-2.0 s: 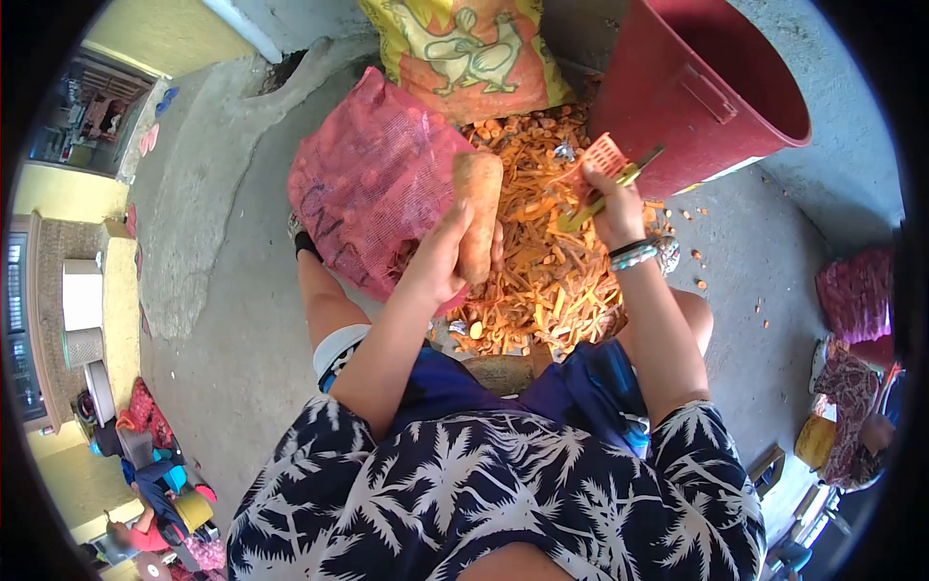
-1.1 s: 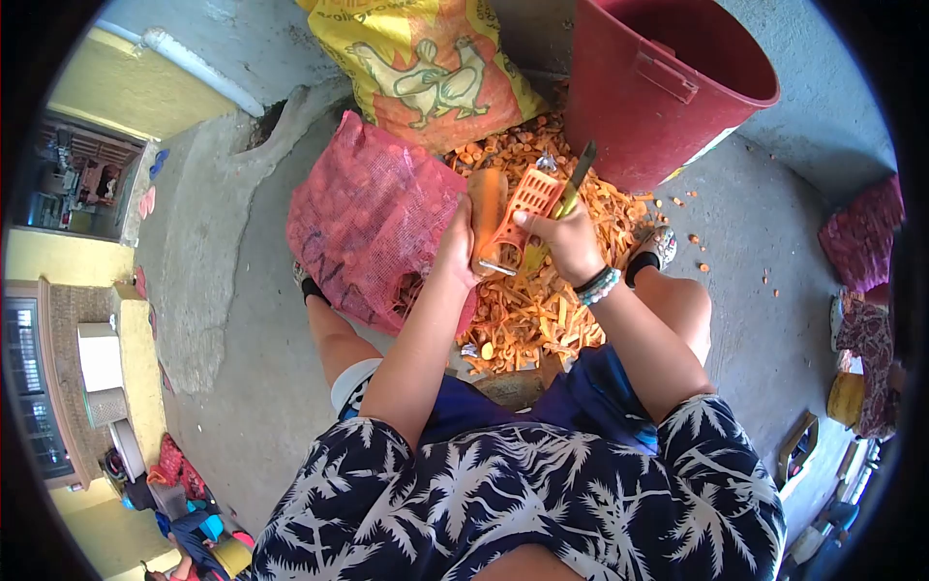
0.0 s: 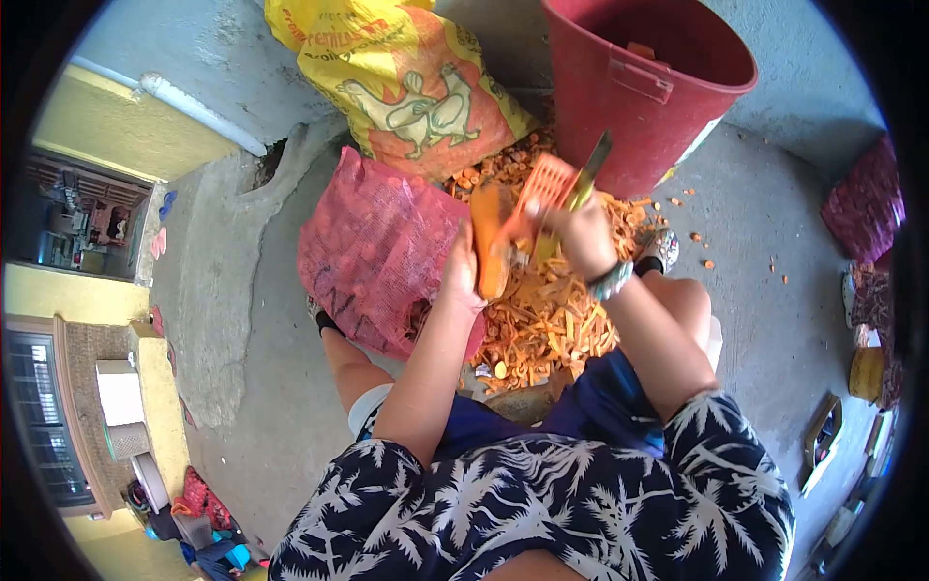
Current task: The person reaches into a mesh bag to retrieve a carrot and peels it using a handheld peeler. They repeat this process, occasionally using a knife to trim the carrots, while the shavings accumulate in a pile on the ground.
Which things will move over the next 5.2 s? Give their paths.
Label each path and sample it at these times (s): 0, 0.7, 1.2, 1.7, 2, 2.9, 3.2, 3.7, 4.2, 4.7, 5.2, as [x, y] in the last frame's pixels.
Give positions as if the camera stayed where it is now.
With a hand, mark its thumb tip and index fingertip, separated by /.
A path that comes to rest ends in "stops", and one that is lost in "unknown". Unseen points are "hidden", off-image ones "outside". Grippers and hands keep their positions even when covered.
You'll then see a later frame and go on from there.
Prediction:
large thick carrot: [491, 241] [505, 247] [506, 248] [497, 231] [502, 255] [508, 256] [498, 259] [490, 256] [482, 252] [499, 250] [503, 269]
orange plastic peeler: [534, 200] [541, 192] [537, 205] [522, 233] [584, 143] [540, 170] [595, 146] [512, 237] [571, 165] [543, 175] [559, 166]
green-handled knife: [579, 189] [581, 182] [581, 190] [566, 207] [620, 152] [581, 158] [629, 156] [553, 217] [603, 171] [587, 163] [584, 178]
left hand: [463, 221]/[502, 216] [478, 217]/[516, 222] [481, 215]/[516, 220] [475, 209]/[511, 215] [477, 222]/[516, 228] [483, 219]/[514, 230] [474, 232]/[512, 239] [468, 232]/[501, 234] [496, 253]/[496, 231] [518, 267]/[513, 246] [505, 290]/[503, 255]
right hand: [535, 199]/[541, 171] [539, 191]/[547, 158] [537, 198]/[545, 169] [520, 222]/[529, 185] [578, 143]/[588, 134] [536, 169]/[546, 146] [596, 139]/[608, 132] [510, 232]/[516, 198] [565, 165]/[574, 151] [548, 165]/[556, 150] [547, 171]/[555, 159]

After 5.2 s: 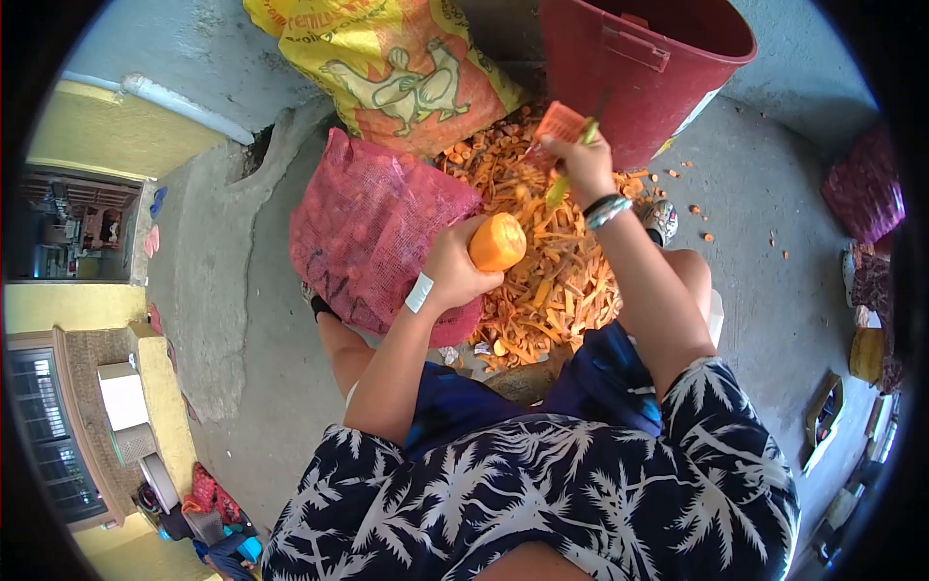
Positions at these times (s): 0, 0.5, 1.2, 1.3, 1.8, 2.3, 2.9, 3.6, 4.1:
large thick carrot: [496, 244] [475, 234] [482, 227] [484, 236] [489, 254] [477, 245] [467, 212] [486, 234] [477, 237]
orange plastic peeler: [553, 135] [574, 148] [525, 155] [548, 143] [561, 138] [554, 144] [569, 152] [526, 145] [586, 136]
green-handled knife: [579, 147] [599, 157] [573, 155] [583, 149] [584, 148] [589, 155] [599, 160] [572, 147] [612, 151]
left hand: [499, 266]/[497, 230] [492, 251]/[484, 224] [496, 247]/[488, 213] [501, 254]/[495, 219] [509, 279]/[505, 248] [442, 209]/[486, 209] [494, 232]/[456, 183] [502, 249]/[481, 210] [467, 249]/[487, 237]
right hand: [540, 141]/[548, 128] [563, 145]/[574, 138] [532, 142]/[542, 128] [539, 144]/[548, 130] [546, 138]/[553, 124] [552, 142]/[562, 134] [564, 146]/[575, 140] [532, 139]/[540, 121] [587, 127]/[595, 123]

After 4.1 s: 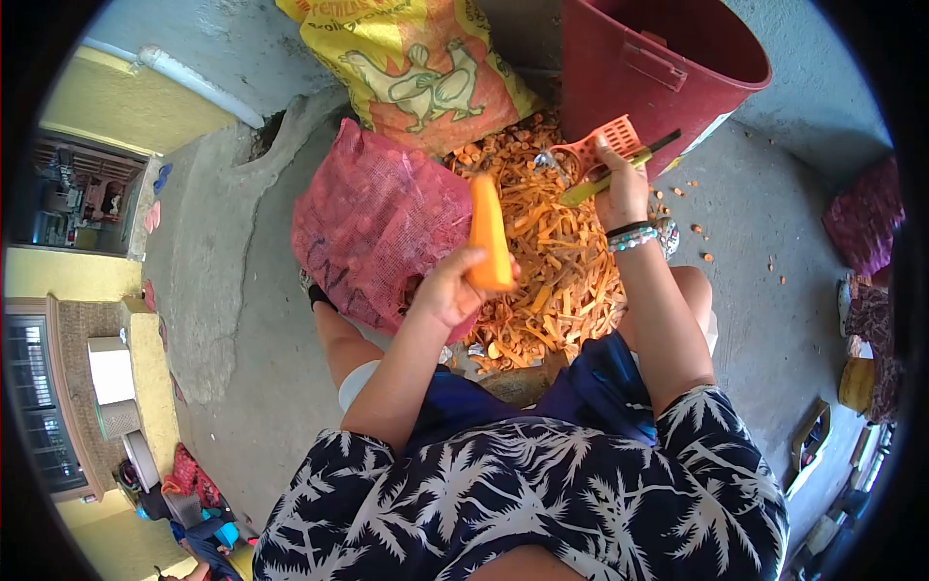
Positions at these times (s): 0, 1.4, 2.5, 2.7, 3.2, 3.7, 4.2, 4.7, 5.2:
large thick carrot: [488, 235] [493, 245] [499, 261] [503, 260] [479, 248] [491, 268] [481, 269] [474, 305] hidden
orange plastic peeler: [601, 147] [575, 154] [562, 180] [542, 208] [594, 159] [573, 148] [556, 143] [621, 138] [630, 124]
green-handled knife: [624, 164] [602, 174] [595, 179] [575, 174] [621, 166] [607, 160] [590, 156] [643, 156] [643, 146]
left hand: [478, 247]/[497, 237] [491, 264]/[483, 232] [484, 254]/[486, 229] [481, 253]/[483, 227] [497, 284]/[487, 247] [496, 300]/[505, 258] [456, 304]/[513, 272] [484, 288]/[484, 293] [433, 186]/[428, 176]
right hand: [602, 138]/[611, 135] [570, 157]/[571, 156] [561, 175]/[559, 164] [545, 186]/[539, 173] [592, 154]/[599, 148] [578, 142]/[586, 135] [558, 141]/[564, 134] [627, 127]/[634, 122] [630, 114]/[632, 110]

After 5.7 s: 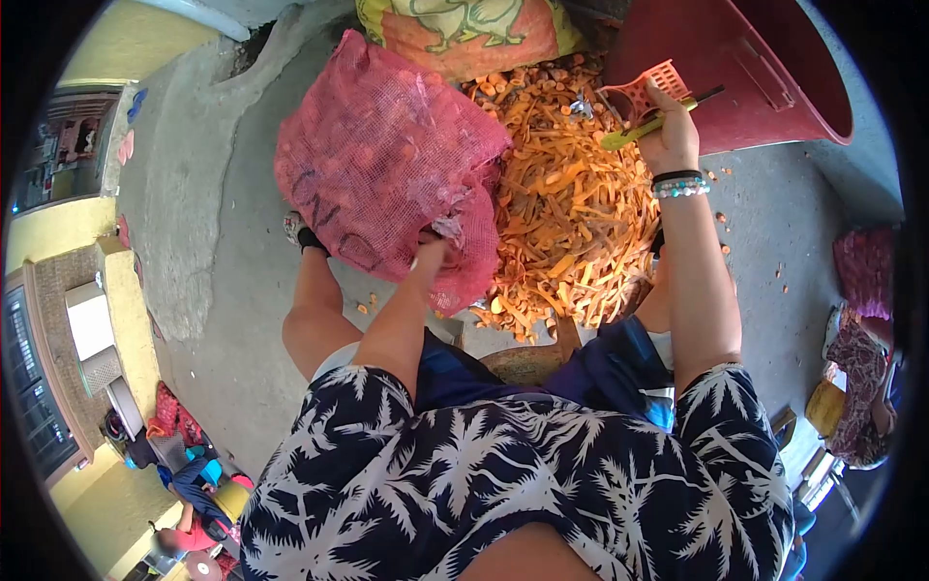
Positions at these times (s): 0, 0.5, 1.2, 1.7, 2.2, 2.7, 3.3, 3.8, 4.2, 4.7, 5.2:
slender tapered carrot: hidden hidden hidden hidden hidden [460, 225] [513, 237] [575, 240] [540, 215] [561, 223] [569, 226]
orange plastic peeler: [644, 93] [624, 93] [611, 94] [611, 93] [606, 90] [631, 102] [654, 161] [636, 151] [623, 185] [684, 127] [673, 128]
green-handled knife: [660, 119] [641, 116] [625, 115] [626, 114] [623, 112] [650, 130] [675, 181] [675, 164] [658, 202] [710, 154] [701, 152]
left hand: [451, 253]/[454, 258] [375, 221]/[377, 226] [320, 177]/[326, 176] [381, 189]/[375, 193] [383, 203]/[380, 208] [447, 240]/[447, 219] [475, 220]/[523, 200] [554, 208]/[581, 218] [517, 196]/[551, 202] [558, 233]/[563, 213] [578, 290]/[570, 214]
right hand: [654, 83]/[654, 78] [630, 85]/[627, 79] [612, 86]/[612, 80] [613, 87]/[612, 82] [608, 86]/[608, 80] [628, 99]/[637, 92] [651, 163]/[654, 146] [636, 155]/[652, 133] [629, 186]/[635, 162] [678, 131]/[688, 120] [664, 134]/[677, 124]

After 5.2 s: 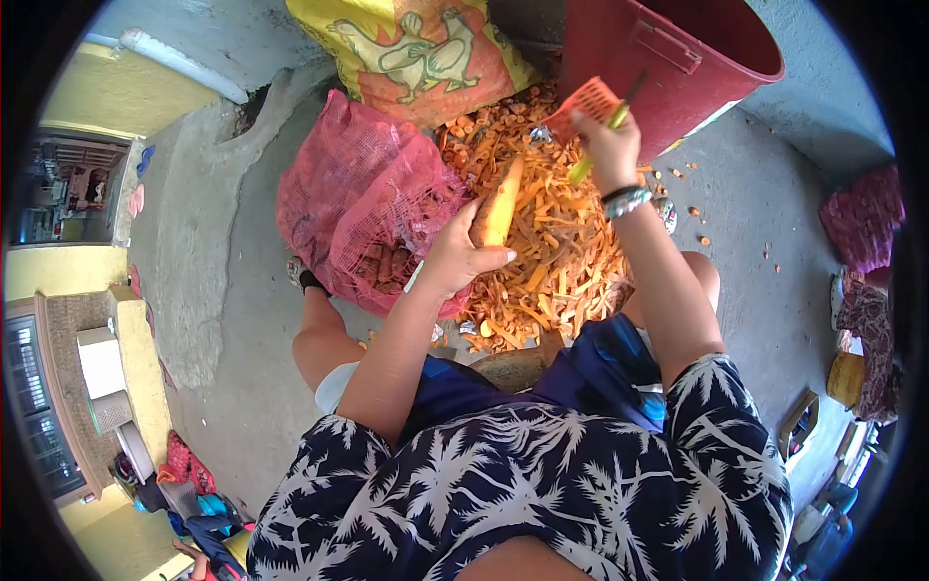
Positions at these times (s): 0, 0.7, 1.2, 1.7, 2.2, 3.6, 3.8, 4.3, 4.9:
slender tapered carrot: [498, 208] [510, 222] [489, 207] [480, 189] [479, 198] [480, 210] [482, 195] [477, 187] [483, 185]
orange plastic peeler: [579, 112] [576, 126] [515, 171] [510, 184] [532, 157] [592, 103] [523, 185] [524, 178] [530, 179]
green-handled knife: [610, 125] [600, 144] [550, 169] [553, 178] [569, 166] [617, 121] [560, 184] stops
left hand: [513, 257]/[501, 201] [508, 233]/[505, 212] [462, 202]/[491, 194] [426, 189]/[474, 182] [457, 189]/[486, 193] [455, 199]/[496, 206] [458, 188]/[493, 192] stops
right hand: [572, 119]/[583, 108] [573, 134]/[584, 127] [525, 158]/[532, 137] [515, 178]/[522, 147] [528, 166]/[546, 131] [579, 110]/[594, 96] [518, 184]/[534, 138] [518, 176]/[539, 135] [524, 175]/[543, 135]

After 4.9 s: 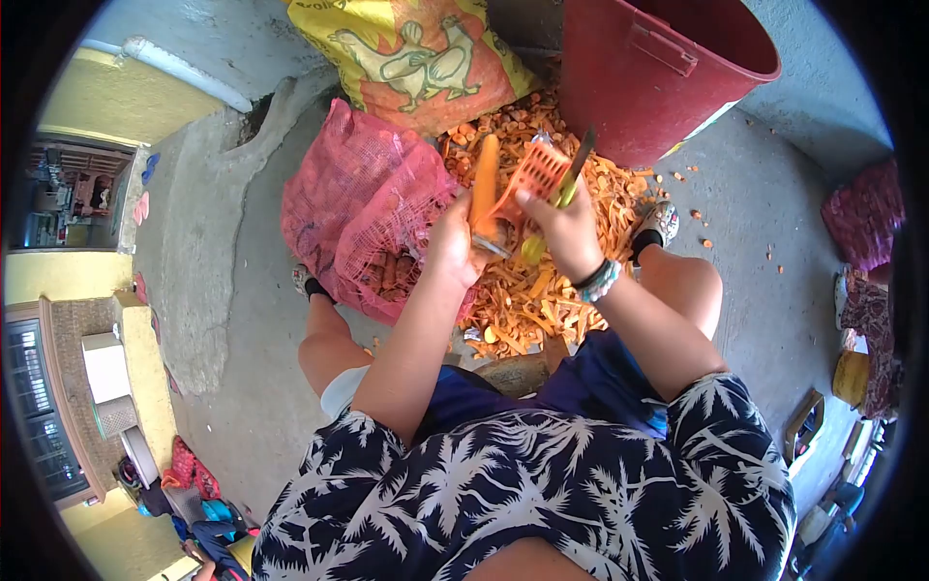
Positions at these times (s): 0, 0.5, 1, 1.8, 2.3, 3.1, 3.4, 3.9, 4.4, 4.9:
slender tapered carrot: [483, 192] [486, 207] [489, 224] [465, 203] [447, 220] [457, 213] [460, 217] [454, 219] [442, 226] [436, 215]
orange plastic peeler: [528, 186] [571, 114] [617, 110] [514, 222] [523, 214] [509, 222] [506, 246] [502, 235] [496, 235] [491, 230]
green-handled knife: [563, 190] [603, 129] [640, 128] [526, 202] [530, 189] [522, 201] [514, 222] [509, 209] [509, 210] [515, 233]
left hand: [461, 192]/[492, 194] [463, 203]/[498, 205] [474, 217]/[500, 220] [462, 228]/[448, 207] [458, 221]/[443, 195] [459, 231]/[450, 205] [464, 238]/[448, 226] [469, 229]/[458, 197] [450, 219]/[430, 177] [392, 204]/[404, 202]
right hand: [522, 182]/[540, 142] [562, 122]/[577, 101] [616, 101]/[629, 101] [518, 217]/[517, 196] [521, 205]/[527, 189] [515, 225]/[502, 194] [505, 239]/[504, 225] [502, 234]/[503, 227] [494, 230]/[490, 220] [495, 218]/[481, 220]

